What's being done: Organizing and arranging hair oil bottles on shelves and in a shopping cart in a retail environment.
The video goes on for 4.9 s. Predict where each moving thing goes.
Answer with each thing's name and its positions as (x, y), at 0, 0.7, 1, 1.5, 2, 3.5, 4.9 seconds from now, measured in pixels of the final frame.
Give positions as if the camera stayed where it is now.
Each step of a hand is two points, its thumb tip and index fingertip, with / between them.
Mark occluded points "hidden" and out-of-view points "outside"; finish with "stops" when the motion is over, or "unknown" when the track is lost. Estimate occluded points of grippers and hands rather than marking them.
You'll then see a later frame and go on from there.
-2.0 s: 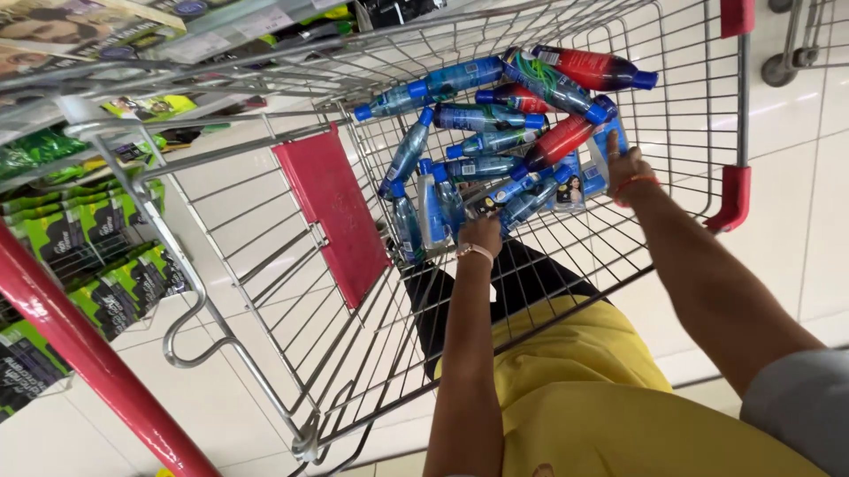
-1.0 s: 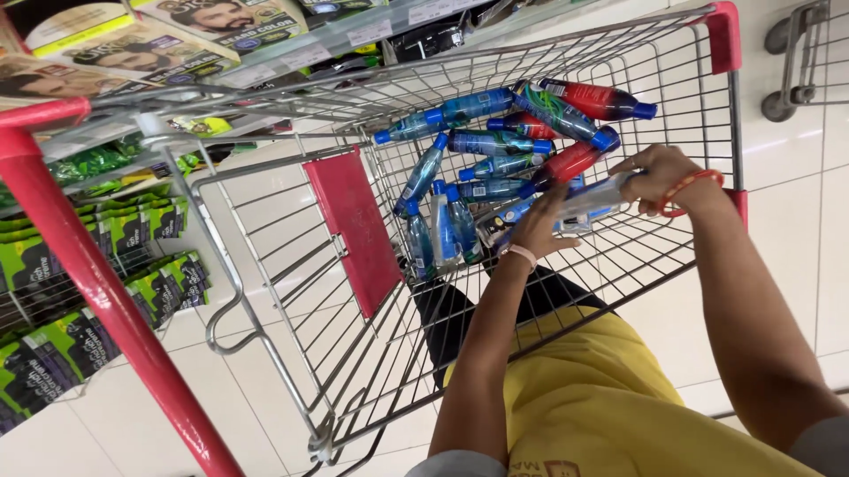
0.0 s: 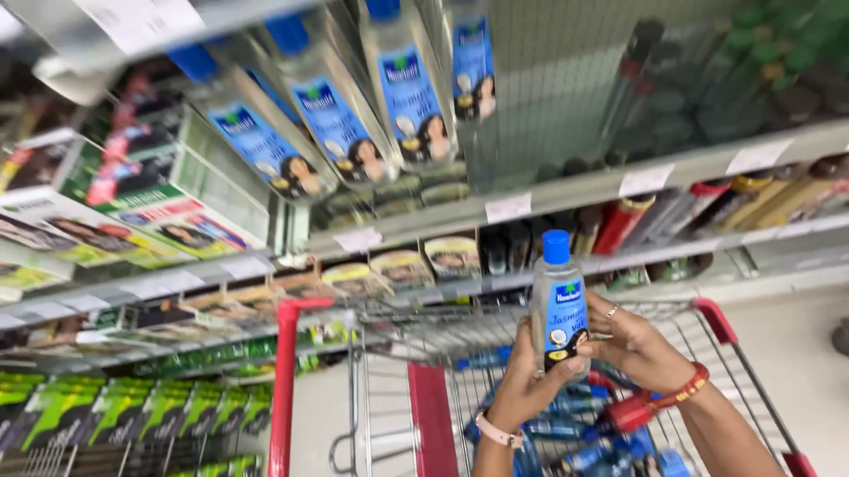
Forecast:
clear jasmine hair oil bottle with blue cap: (560, 305) (534, 125) (522, 118) (516, 132) (502, 124) (495, 116) (488, 123)
left hand: (578, 359)/(552, 316) (552, 193)/(516, 143) (531, 186)/(506, 146) (520, 189)/(487, 155) (518, 206)/(501, 170) (526, 214)/(498, 154) (533, 207)/(501, 150)
right hand: (582, 350)/(573, 287) (553, 183)/(563, 108) (538, 183)/(549, 110) (535, 189)/(541, 122) (519, 173)/(528, 107) (522, 121)/(525, 94) (524, 67)/(493, 88)

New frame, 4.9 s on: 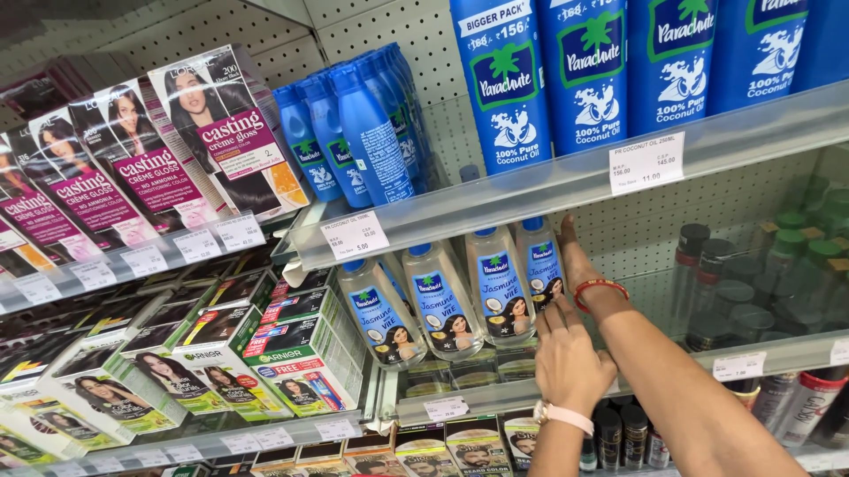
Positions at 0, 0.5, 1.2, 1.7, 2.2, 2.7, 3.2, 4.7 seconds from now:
clear jasmine hair oil bottle with blue cap: (541, 269) (540, 265) (563, 283) stops
left hand: (597, 354)/(557, 296) (598, 349)/(555, 300) (593, 314)/(556, 270) (614, 474)/(594, 434) outside outside outside outside/(631, 438)
right hand: (570, 215)/(540, 229) (569, 208)/(537, 228) (629, 286)/(604, 275) outside outside outside outside outside/(653, 454)

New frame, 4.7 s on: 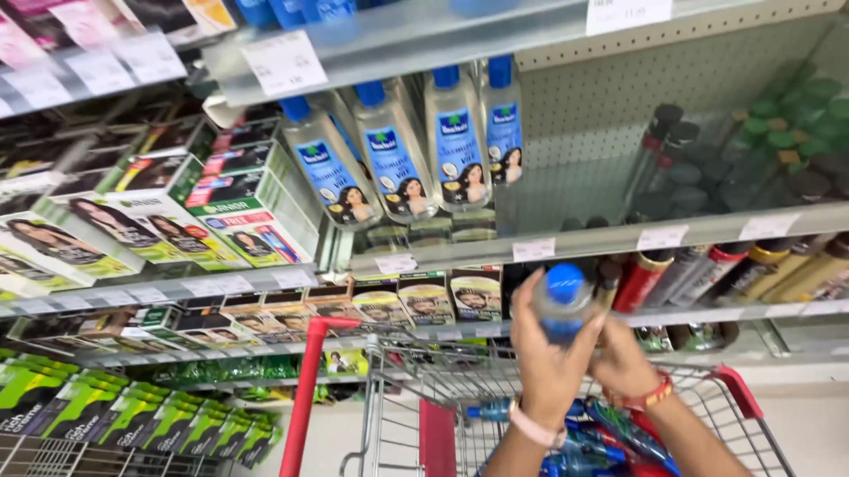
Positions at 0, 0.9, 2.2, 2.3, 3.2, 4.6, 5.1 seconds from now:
clear jasmine hair oil bottle with blue cap: (562, 305) (519, 164) (522, 158) (521, 156) (529, 168) (522, 160) (522, 158)
left hand: (599, 319)/(538, 273) (538, 221)/(501, 194) (506, 229)/(504, 194) (505, 228)/(500, 192) (518, 108)/(528, 73) (525, 53)/(517, 50) (524, 58)/(515, 52)
right hand: (573, 347)/(565, 313) (523, 231)/(537, 195) (521, 219)/(547, 176) (517, 219)/(546, 175) (522, 218)/(543, 175) (523, 216)/(554, 155) (507, 225)/(562, 146)

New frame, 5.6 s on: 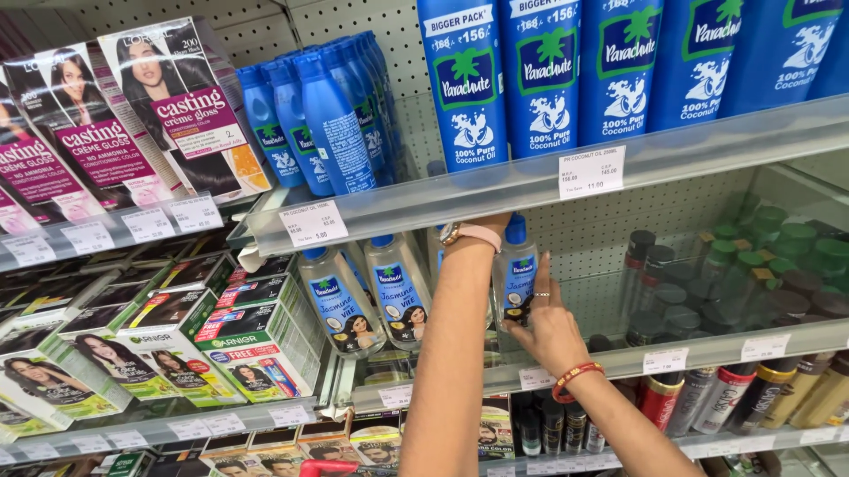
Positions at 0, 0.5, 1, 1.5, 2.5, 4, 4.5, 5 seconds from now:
clear jasmine hair oil bottle with blue cap: (519, 273) (518, 274) (519, 274) (522, 275) (521, 280) (524, 257) (521, 261) (524, 254)
clear jasmine hair oil bottle with blue cap: hidden hidden hidden hidden (464, 283) (453, 258) stops
left hand: (512, 164)/(500, 162) (530, 139)/(515, 136) (525, 159)/(510, 155) (530, 165)/(513, 159) (487, 257)/(477, 220) (477, 285)/(437, 247) (489, 259)/(432, 215) (485, 262)/(431, 219)

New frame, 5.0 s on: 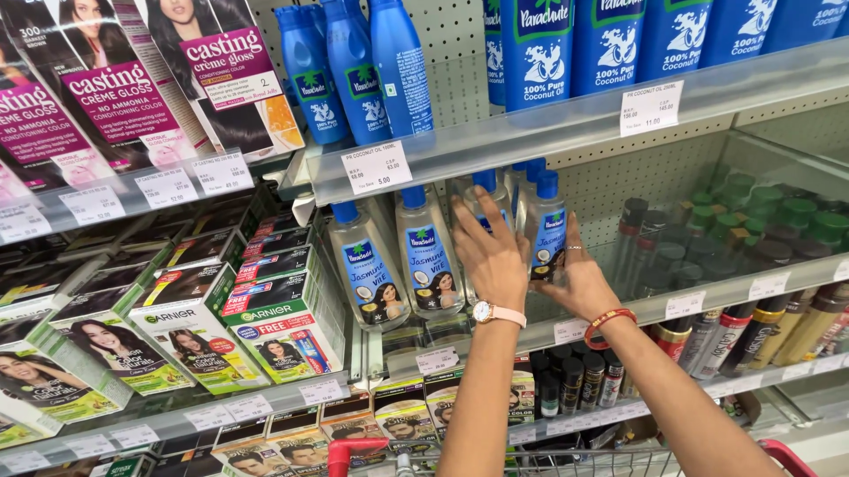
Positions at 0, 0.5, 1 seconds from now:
left hand: (518, 236)/(473, 188) (519, 253)/(476, 211) (525, 262)/(473, 207)

